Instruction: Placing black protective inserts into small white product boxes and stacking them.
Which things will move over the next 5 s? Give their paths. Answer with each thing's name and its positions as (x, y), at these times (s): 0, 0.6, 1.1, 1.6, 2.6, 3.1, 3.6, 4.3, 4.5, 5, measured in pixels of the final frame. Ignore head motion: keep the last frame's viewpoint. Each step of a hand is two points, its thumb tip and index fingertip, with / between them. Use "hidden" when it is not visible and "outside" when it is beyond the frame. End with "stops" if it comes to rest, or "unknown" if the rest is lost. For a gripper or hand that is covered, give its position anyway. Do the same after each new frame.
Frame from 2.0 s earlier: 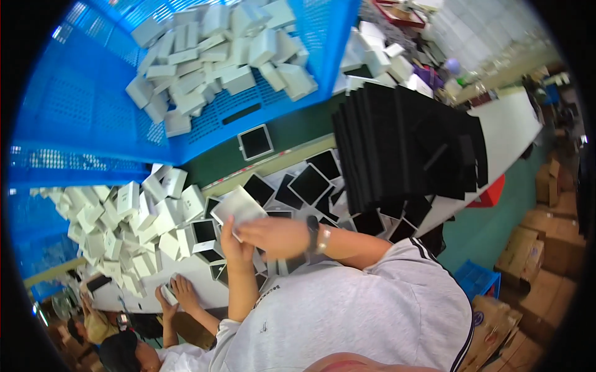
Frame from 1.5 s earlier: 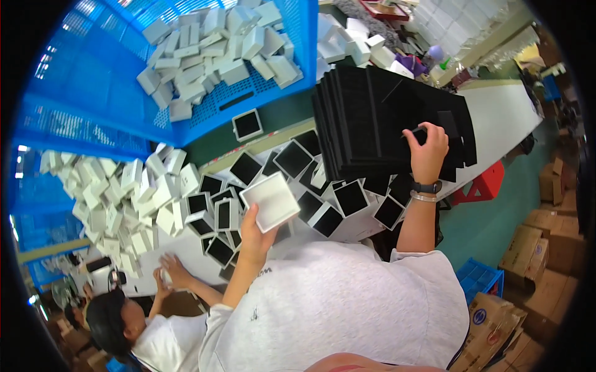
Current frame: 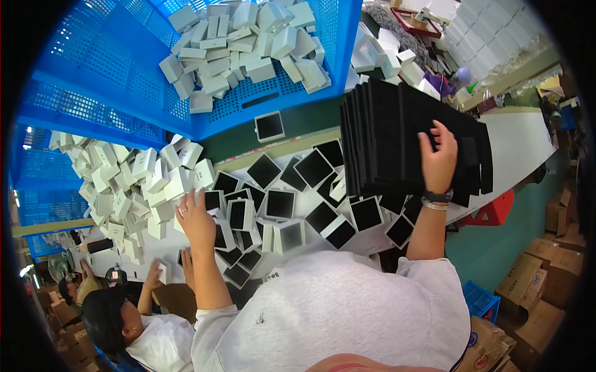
white product box: (292, 69) (282, 71) (278, 217) (270, 256) (282, 233) (280, 224) (290, 237) (290, 237) hidden hidden
black foam insert: hidden (433, 153) (290, 212) (281, 247) (286, 235) (282, 228) (290, 237) (290, 237) hidden hidden
white product box: hidden hidden hidden hidden (322, 97) (322, 97) (322, 97) (278, 189) (265, 220) (277, 249)
black foam insert: hidden hidden hidden hidden hidden hidden (464, 153) (287, 204) (273, 242) (281, 262)
left hand: (208, 210)/(206, 191) (293, 83)/(284, 80) (276, 225)/(261, 214) (276, 283)/(243, 229) (275, 233)/(263, 218) (273, 232)/(262, 205) (293, 118)/(280, 99) (267, 192)/(271, 179) (242, 218)/(259, 206) (253, 241)/(267, 229)
right hand: (418, 135)/(433, 121) (418, 160)/(437, 136) (287, 240)/(277, 203) (284, 283)/(269, 242) (289, 225)/(291, 216) (293, 236)/(294, 220) (437, 157)/(455, 146) (309, 220)/(287, 206) (299, 256)/(273, 242) (305, 271)/(284, 264)

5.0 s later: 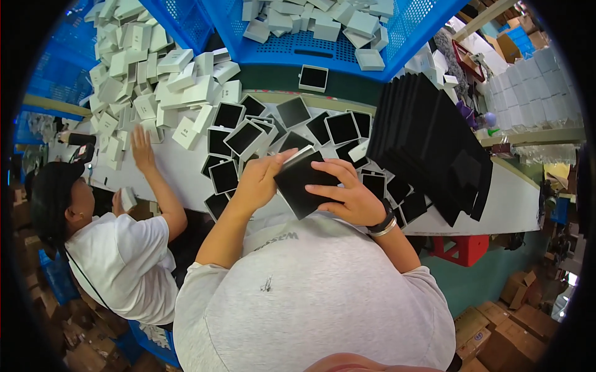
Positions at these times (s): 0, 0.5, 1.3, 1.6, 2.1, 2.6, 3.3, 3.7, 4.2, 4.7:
white product box: (302, 173) (315, 196) (302, 184) (305, 178) (223, 150) hidden hidden hidden hidden hidden
black foam insert: (307, 183) (318, 198) (303, 186) (306, 181) (224, 150) hidden hidden hidden hidden hidden
white product box: (369, 60) (369, 60) (369, 60) (369, 60) (369, 60) (369, 60) (327, 116) (321, 147) (312, 167) (247, 170)
black foam insert: hidden hidden hidden hidden (464, 164) (463, 173) (342, 120) (325, 147) (311, 170) (245, 174)
left hand: (280, 155)/(294, 153) (283, 177)/(299, 172) (300, 190)/(290, 160) (296, 199)/(285, 149) (211, 135)/(214, 120) (345, 63)/(348, 51) (323, 145)/(323, 139) (320, 174)/(298, 147) (300, 170)/(296, 151) (246, 160)/(249, 142)
right hand: (319, 207)/(306, 189) (321, 204)/(322, 170) (313, 206)/(314, 180) (325, 191)/(323, 175) (454, 163)/(474, 162) (466, 177)/(476, 176) (353, 143)/(343, 115) (322, 178)/(332, 131) (319, 181)/(328, 159) (301, 196)/(305, 168)

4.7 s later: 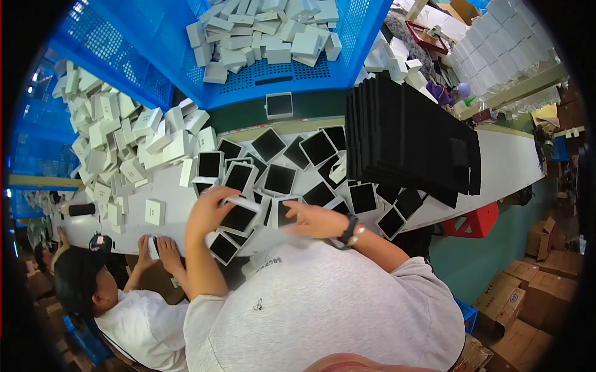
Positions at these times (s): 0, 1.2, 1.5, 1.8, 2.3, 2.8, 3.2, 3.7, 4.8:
white product box: hidden (292, 130) (301, 186) (320, 198) (304, 191) (302, 189) (313, 194) (316, 187) hidden
black foam insert: hidden (377, 142) (314, 185) (307, 197) (304, 193) (301, 194) (314, 199) (316, 190) hidden
left hand: (235, 206)/(234, 188) (285, 153)/(295, 149) (289, 210)/(299, 211) (307, 225)/(284, 198) (290, 201)/(281, 173) (286, 199)/(268, 174) (295, 196)/(286, 172) (307, 207)/(297, 180) (301, 96)/(288, 89)
right hand: (292, 228)/(291, 199) (403, 141)/(403, 129) (338, 176)/(337, 160) (326, 192)/(330, 175) (328, 196)/(328, 176) (325, 206)/(336, 182) (316, 201)/(323, 178) (321, 191)/(326, 173) (391, 126)/(410, 114)

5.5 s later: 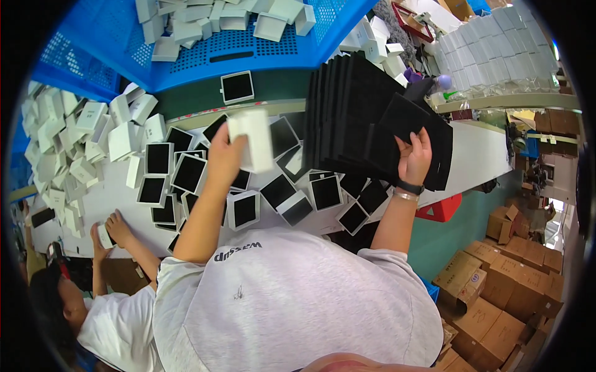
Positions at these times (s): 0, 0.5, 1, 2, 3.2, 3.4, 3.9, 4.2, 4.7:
white product box: (250, 140) (275, 164) (272, 197) (220, 212) hidden hidden hidden hidden hidden
black foam insert: (403, 118) (285, 193) (278, 205) (217, 213) hidden hidden hidden hidden hidden
white product box: hidden hidden hidden hidden (192, 86) (259, 168) (269, 230) (283, 234) (269, 224)
black foam insert: hidden hidden hidden hidden (388, 94) (274, 134) (268, 227) (286, 235) (273, 230)
left hand: (241, 135)/(243, 122) (257, 177)/(258, 154) (253, 209)/(241, 177) (209, 205)/(208, 177) (192, 99)/(188, 95) (254, 187)/(252, 179) (253, 257)/(252, 253) (260, 261)/(267, 260) (264, 223)/(257, 211)
right hand: (412, 134)/(413, 122) (311, 215)/(294, 203) (306, 228)/(294, 214) (364, 134)/(391, 114) (382, 103)/(390, 88) (304, 149)/(280, 127) (289, 270)/(268, 249) (298, 222)/(284, 200) (278, 217)/(281, 203)

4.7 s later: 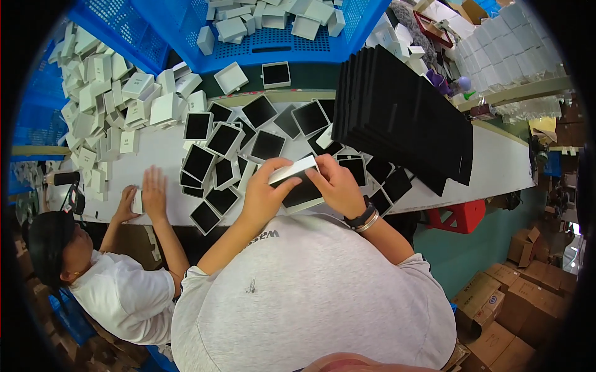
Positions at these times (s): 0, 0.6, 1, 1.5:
white product box: (298, 183) (268, 177) (250, 171) (250, 171)
black foam insert: (301, 189) (268, 178) (248, 172) (248, 172)
white product box: (231, 78) (231, 78) (230, 80) (257, 103)
left hand: (293, 178)/(288, 166) (248, 176)/(256, 155) (222, 92)/(212, 93) (241, 118)/(239, 103)
right hand: (308, 175)/(311, 166) (294, 183)/(287, 162) (375, 101)/(392, 86) (384, 147)/(404, 123)

